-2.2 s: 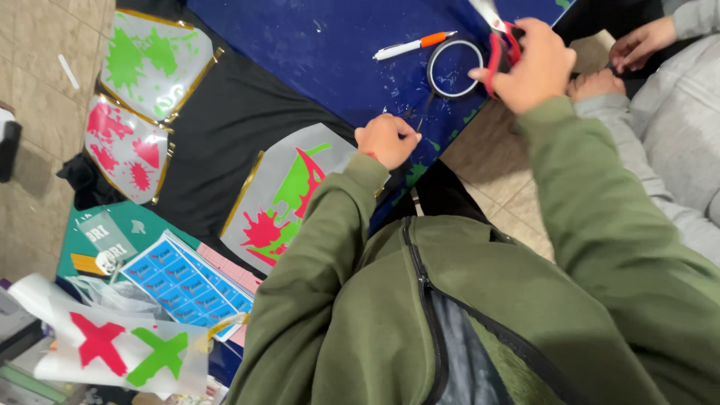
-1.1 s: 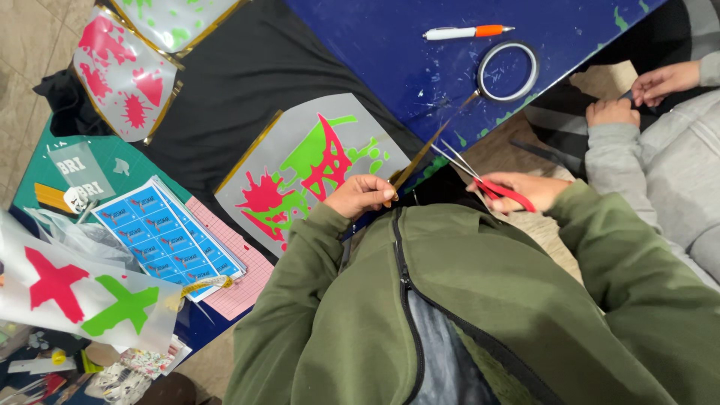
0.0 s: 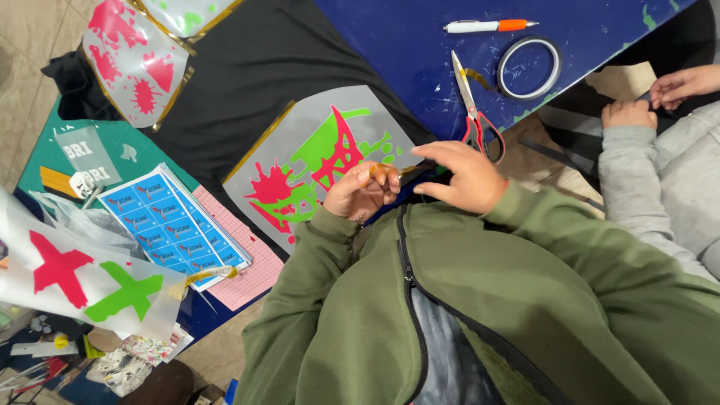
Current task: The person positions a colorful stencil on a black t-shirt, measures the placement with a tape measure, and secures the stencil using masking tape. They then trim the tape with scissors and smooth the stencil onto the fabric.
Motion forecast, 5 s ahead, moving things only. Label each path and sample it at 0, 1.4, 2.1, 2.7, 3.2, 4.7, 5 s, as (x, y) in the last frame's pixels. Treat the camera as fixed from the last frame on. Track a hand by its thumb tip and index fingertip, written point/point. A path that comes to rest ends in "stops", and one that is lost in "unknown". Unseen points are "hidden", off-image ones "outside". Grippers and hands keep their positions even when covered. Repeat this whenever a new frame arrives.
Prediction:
strip of amber tape: (403, 171) (376, 118) (377, 119) (377, 116) (374, 105) (378, 107) (375, 111)
left hand: (365, 172)/(380, 181) (352, 98)/(352, 92) (355, 96)/(353, 91) (356, 89)/(348, 77) (375, 113)/(358, 76) (391, 139)/(347, 65) (386, 138)/(341, 66)
right hand: (426, 188)/(424, 158) (399, 142)/(409, 149) (397, 141)/(410, 150) (396, 138)/(411, 138) (398, 134)/(381, 110) (405, 142)/(405, 131) (396, 138)/(401, 128)

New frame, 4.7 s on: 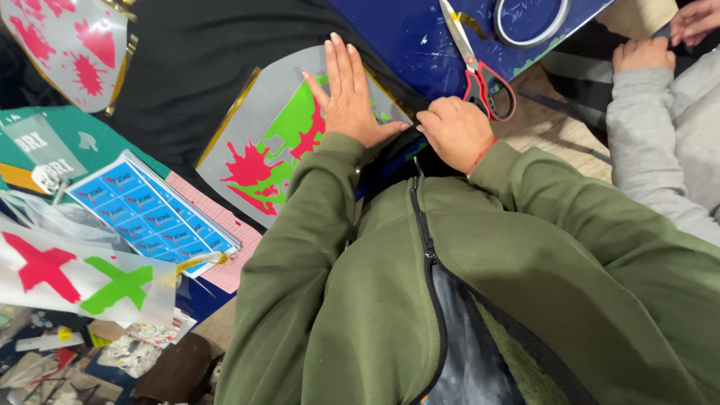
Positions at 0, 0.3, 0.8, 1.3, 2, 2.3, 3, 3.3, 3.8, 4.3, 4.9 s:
right hand: (422, 132)/(422, 120) (411, 127)/(416, 115) (413, 119)/(422, 112) (411, 118)/(414, 109) (407, 119)/(407, 116) (405, 116)/(409, 117) (408, 111)/(412, 109) (406, 119)/(410, 116) (398, 132)/(402, 114) (408, 114)/(396, 105) (405, 120)/(401, 109)

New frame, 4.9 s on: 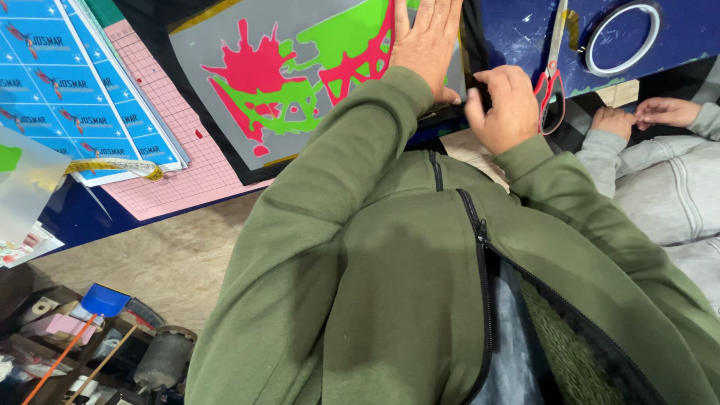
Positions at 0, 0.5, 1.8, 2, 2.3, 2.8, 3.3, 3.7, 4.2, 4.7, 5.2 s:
left hand: (456, 99)/outside (456, 100)/outside (455, 100)/outside (455, 99)/outside (456, 98)/outside (455, 97)/outside (455, 96)/outside (457, 97)/outside (471, 79)/outside (468, 85)/outside (459, 83)/outside
right hand: (474, 90)/(481, 76) (482, 88)/(485, 80) (471, 96)/(492, 69) (470, 95)/(492, 68) (475, 96)/(496, 73) (478, 95)/(494, 73) (475, 92)/(495, 74) (481, 85)/(496, 72) (479, 86)/(492, 73) (482, 89)/(483, 68) (476, 99)/(464, 61)

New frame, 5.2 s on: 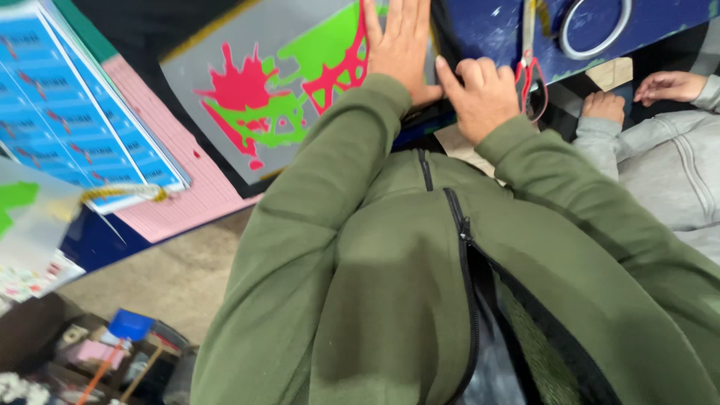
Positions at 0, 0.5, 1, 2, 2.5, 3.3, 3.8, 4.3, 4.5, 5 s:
red-handled scissors: (526, 60) (526, 60) (529, 76) (550, 123) outside (637, 40) (582, 76) (561, 44) (566, 36) outside
roll of amber tape: (594, 23) (594, 23) (594, 23) (594, 23) (604, 17) outside outside stops
strip of amber tape: hidden hidden hidden hidden hidden hidden hidden hidden (455, 48) (390, 96)
left hand: (439, 85)/outside (446, 100)/outside (453, 103)/outside (520, 37)/(523, 33) (536, 50)/(539, 44) (439, 58)/(433, 56) (423, 63)/(425, 68) (435, 64)/(441, 71) (434, 66)/(440, 73) (365, 117)/(375, 110)
right hand: (457, 99)/(440, 64) (494, 100)/(496, 74) (507, 124)/(542, 84) (525, 174)/(541, 122) (637, 25)/outside unknown

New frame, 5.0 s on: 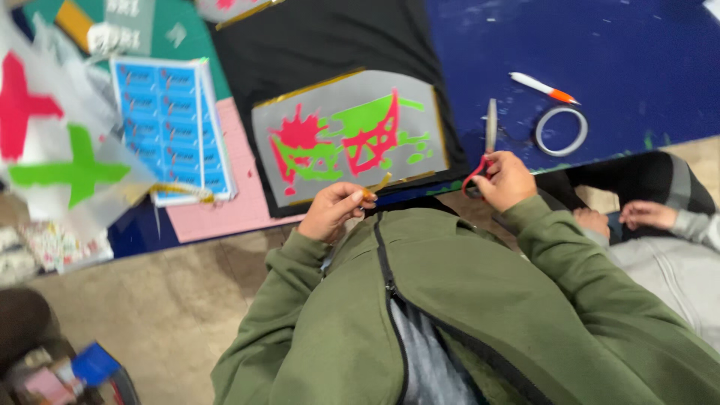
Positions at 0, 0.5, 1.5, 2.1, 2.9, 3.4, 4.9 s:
red-handled scissors: (488, 154) (470, 90) stops
strip of amber tape: (379, 186) (316, 222) (263, 140) (258, 140) (260, 141) (264, 141) (274, 133)
left hand: (359, 194)/(367, 193) (337, 212)/(344, 204) (301, 177)/(303, 174) (295, 173)/(298, 175) (293, 173)/(296, 179) (308, 172)/(297, 171) (341, 182)/(304, 168)
right hand: (475, 180)/(489, 159) (328, 220)/(316, 213) (275, 123)/(269, 118) (277, 124)/(272, 119) (279, 127)/(276, 116) (282, 128)/(278, 109) (282, 104)/(287, 95)

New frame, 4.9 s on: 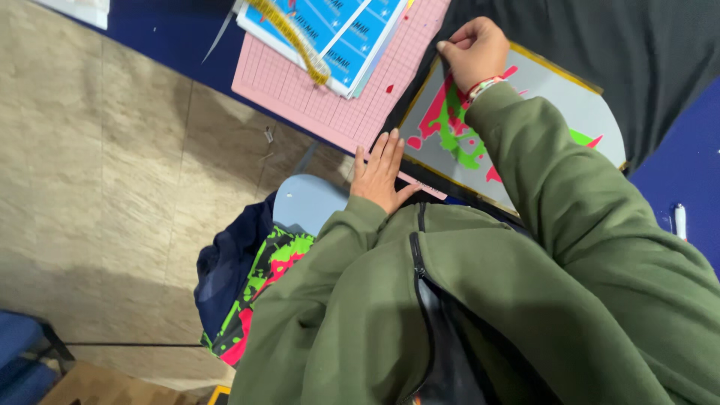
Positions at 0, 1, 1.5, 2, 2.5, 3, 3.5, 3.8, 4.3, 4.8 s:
red-handled scissors: hidden (667, 316) (667, 316) (667, 316) (667, 316) (667, 316) (667, 316) (667, 316) (699, 280) (675, 265)
roll of amber tape: hidden outside (710, 326) (682, 310) (694, 307) (429, 288) (299, 216) (224, 130) (329, 96) (329, 96)
strip of amber tape: (420, 91) (438, 79) stops
left hand: (419, 187)/(399, 138) (413, 170)/(408, 133) (431, 164)/(445, 130) (432, 167)/(445, 138) (430, 170)/(440, 142) (449, 223)/(457, 195) (341, 147)/(354, 135) (292, 112)/(281, 99) (326, 72)/(313, 30) (443, 98)/(432, 71)
right hand: (443, 44)/(458, 42) (476, 104)/(477, 90) (641, 282)/(661, 282) (640, 267)/(645, 272) (642, 281)/(652, 281) (473, 224)/(470, 210) (449, 186)/(441, 159) (497, 166)/(497, 143) (639, 255)/(661, 267) (630, 238)/(627, 239)

